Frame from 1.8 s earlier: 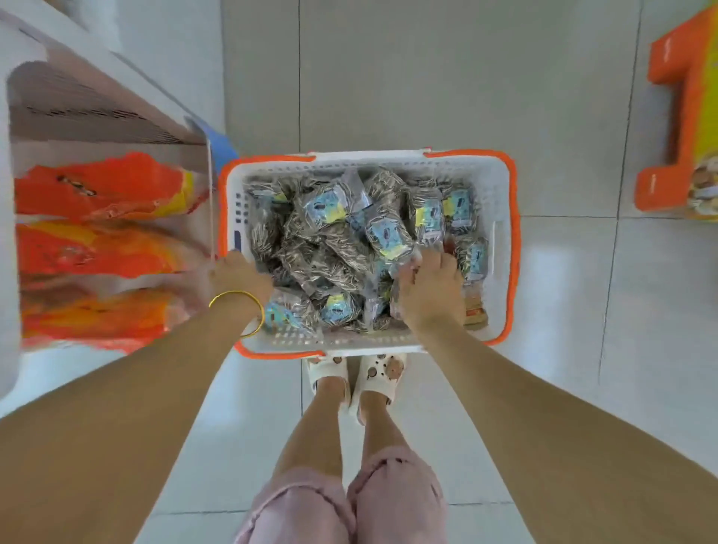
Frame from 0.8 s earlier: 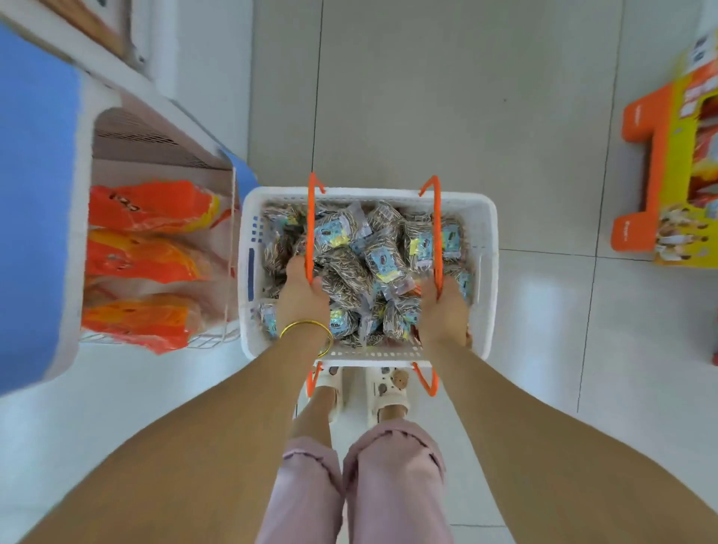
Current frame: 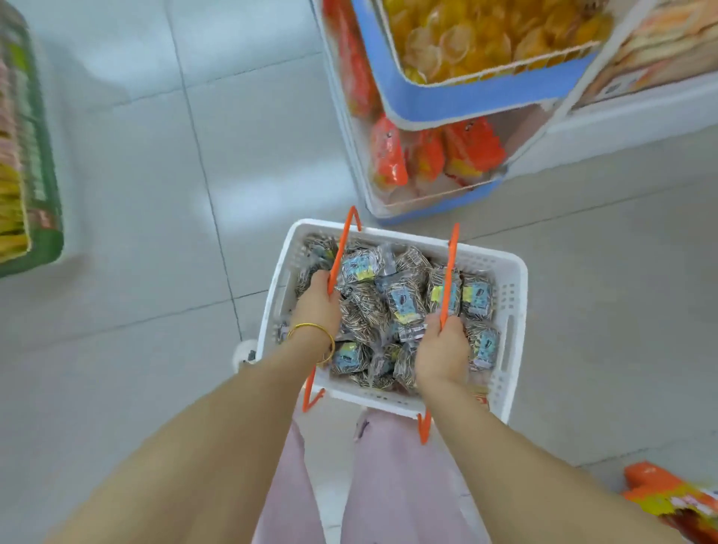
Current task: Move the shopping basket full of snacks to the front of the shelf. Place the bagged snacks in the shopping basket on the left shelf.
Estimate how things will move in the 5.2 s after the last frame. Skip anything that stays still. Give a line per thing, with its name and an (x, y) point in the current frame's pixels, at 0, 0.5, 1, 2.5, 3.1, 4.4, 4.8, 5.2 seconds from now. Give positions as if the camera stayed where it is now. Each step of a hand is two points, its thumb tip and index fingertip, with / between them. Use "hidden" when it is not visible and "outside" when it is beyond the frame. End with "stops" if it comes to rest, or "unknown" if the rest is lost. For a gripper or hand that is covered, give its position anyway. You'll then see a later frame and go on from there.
white shopping basket with orange handles: (393, 320) (81, 389) outside outside outside outside stops
left hand: (330, 290)/(333, 283) outside outside outside outside outside outside outside
right hand: (440, 310)/(434, 327) (52, 350)/(78, 363) outside outside outside outside outside outside

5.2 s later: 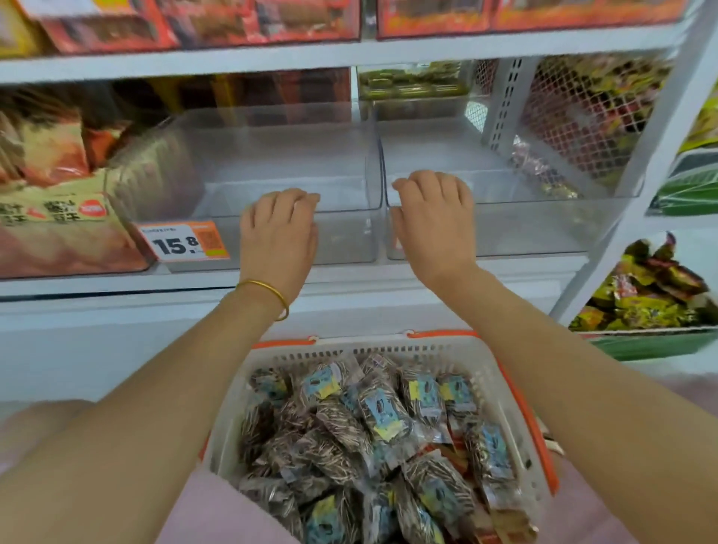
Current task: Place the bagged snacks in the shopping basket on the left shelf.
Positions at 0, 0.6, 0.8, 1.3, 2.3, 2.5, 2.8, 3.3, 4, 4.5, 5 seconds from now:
clear plastic bin with 15.8 tag: (264, 185) (260, 189) (260, 202) (275, 220) stops
clear plastic bin with 12.8 tag: (499, 185) (492, 180) (492, 188) (468, 209) stops
sunflower seed bag with blue label: (383, 412) (383, 412) (383, 412) (383, 412) (356, 399) (345, 407) (339, 396) (271, 309) (232, 203) (230, 198) (225, 198)
left hand: (306, 224)/(309, 201) (294, 214)/(317, 208) (296, 234)/(318, 230) (319, 314)/(329, 299) (316, 387)/(314, 375) (324, 376)/(323, 370) (319, 355)/(314, 355) (168, 195)/(177, 209) (201, 233)/(212, 240) (199, 230)/(211, 242) (188, 235)/(199, 228)
right hand: (405, 209)/(404, 198) (407, 205)/(397, 201) (402, 214)/(399, 217) (388, 326)/(373, 316) (344, 382)/(358, 364) (341, 372)/(348, 361) (336, 351)/(327, 373) (230, 315)/(246, 298) (207, 206)/(217, 168) (207, 202)/(204, 162) (200, 186)/(197, 154)

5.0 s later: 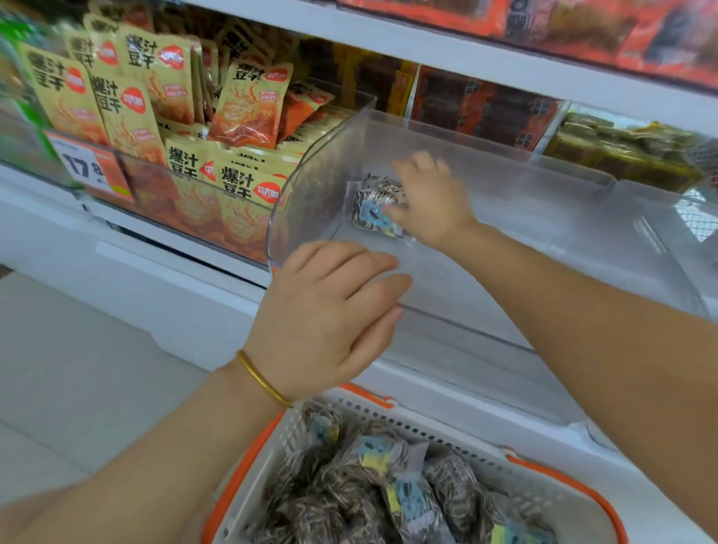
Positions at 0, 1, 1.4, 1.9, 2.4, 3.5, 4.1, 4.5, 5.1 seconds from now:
sunflower seed bag with blue label: (378, 207) (382, 191) stops
sunflower seed bag with blue label: (372, 458) (402, 477) (429, 512) (415, 502) (428, 492) (368, 210) (361, 207) (365, 210) (368, 203)
sunflower seed bag with blue label: hidden outside outside outside outside (356, 239) (352, 235) (373, 246) (351, 244)
left hand: (393, 298)/(397, 281) outside/(386, 524) outside/(393, 521) (382, 516)/(377, 462) (403, 510)/(394, 463) (398, 304)/(370, 306) (399, 302)/(374, 300) (401, 300)/(394, 280) (399, 301)/(383, 290)
right hand: (382, 202)/(392, 161) (425, 476)/(438, 459) (460, 532)/(450, 477) (439, 536)/(419, 486) outside/(426, 476) (354, 241)/(377, 200) (355, 252)/(370, 190) (378, 261)/(379, 219) (370, 251)/(374, 225)

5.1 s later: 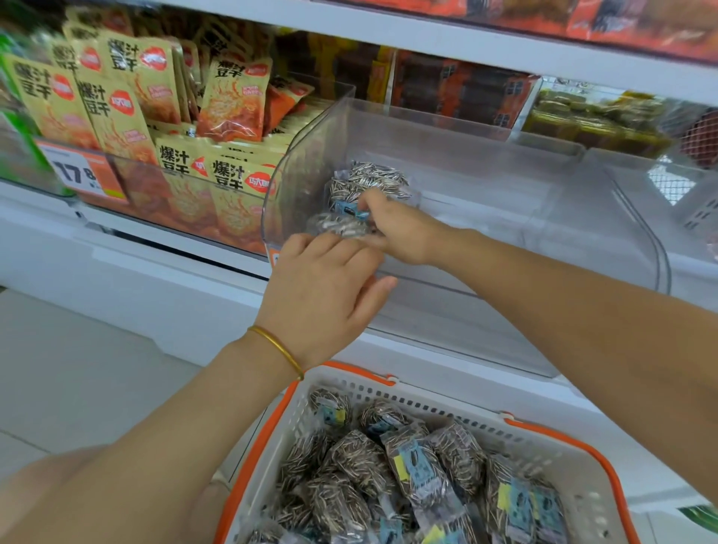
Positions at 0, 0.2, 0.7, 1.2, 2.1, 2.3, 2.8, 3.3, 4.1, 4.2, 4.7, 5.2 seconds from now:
sunflower seed bag with blue label: (342, 227) (348, 214) (345, 214) (358, 216) stops
sunflower seed bag with blue label: (416, 468) (416, 468) (416, 468) (416, 468) (478, 457) (484, 466) (484, 485) (447, 166) (330, 219) stops
sunflower seed bag with blue label: (361, 460) (361, 460) (361, 460) (361, 460) (420, 467) (428, 469) (425, 467) (395, 181) (337, 201) stops
left hand: (391, 271)/(376, 264) (392, 271)/(374, 267) (389, 272)/(374, 266) (409, 336)/(406, 316) (422, 481)/(406, 413) (430, 466)/(416, 421) (441, 446)/(441, 404) (336, 257)/(341, 238) (342, 276)/(350, 260) stops
right hand: (361, 234)/(363, 209) (358, 226)/(362, 201) (359, 223)/(357, 187) (433, 252)/(430, 227) (487, 445)/(475, 429) (488, 453)/(477, 448) (483, 468)/(460, 414) (415, 141)/(421, 147) (341, 229)/(334, 200) (341, 236)/(335, 201) (337, 244)/(352, 207) (338, 242)/(357, 213)

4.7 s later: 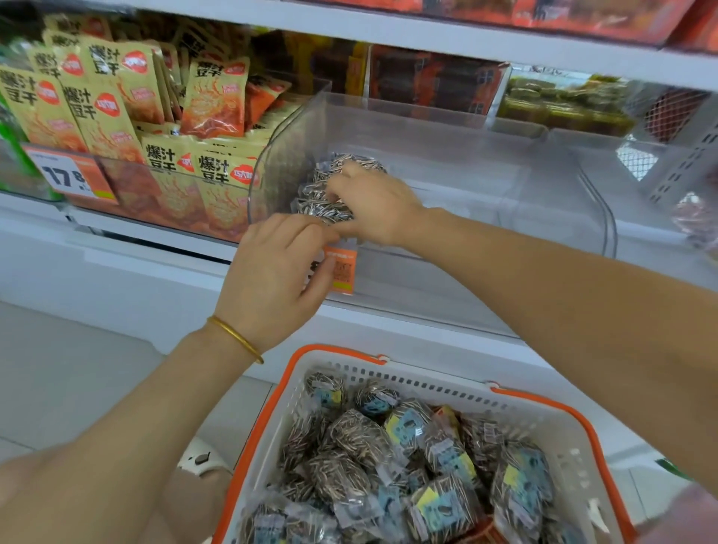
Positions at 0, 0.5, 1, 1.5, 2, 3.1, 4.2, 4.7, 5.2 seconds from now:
sunflower seed bag with blue label: (442, 507) (442, 507) (442, 507) (440, 504) (466, 469) (410, 226) (448, 199) (419, 188) (424, 187)
left hand: (328, 254)/(330, 242) (326, 253)/(329, 238) (382, 374)/(377, 365) (329, 428)/(383, 412) (376, 439)/(377, 413) (290, 185)/(293, 182) (374, 228)/(374, 238) (372, 224)/(384, 235) (385, 214)/(386, 212)
right hand: (321, 229)/(333, 195) (321, 227)/(338, 199) (446, 373)/(438, 365) (452, 503)/(446, 461) (472, 458)/(460, 424) (397, 189)/(428, 178) (437, 203)/(452, 170) (423, 183)/(424, 157) (429, 175)/(427, 149)

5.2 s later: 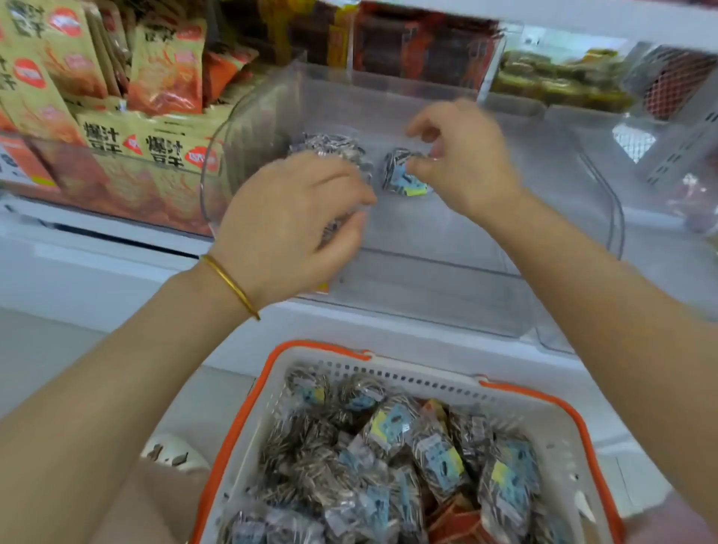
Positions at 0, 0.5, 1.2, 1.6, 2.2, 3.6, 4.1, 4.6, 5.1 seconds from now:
sunflower seed bag with blue label: (439, 460) (438, 464) (431, 447) (448, 446) (420, 456) (448, 190) (398, 200) stops
sunflower seed bag with blue label: (328, 482) (328, 482) (345, 501) (354, 442) (373, 435) (423, 166) (395, 181) stops
left hand: (360, 207)/(363, 203) (356, 439)/(375, 425) (340, 528)/(372, 473) (379, 411)/(377, 423) (423, 418)/(408, 422) (363, 200)/(354, 175) (356, 229)/(355, 235) (354, 228)/(356, 234) (359, 227)/(356, 226)
right hand: (414, 159)/(412, 129) (451, 449)/(442, 428) (431, 444)/(440, 418) (449, 440)/(444, 424) (439, 455)/(432, 433) (432, 205)/(460, 169) (400, 213)/(412, 163) (385, 196)/(397, 152) (391, 206)/(400, 146)

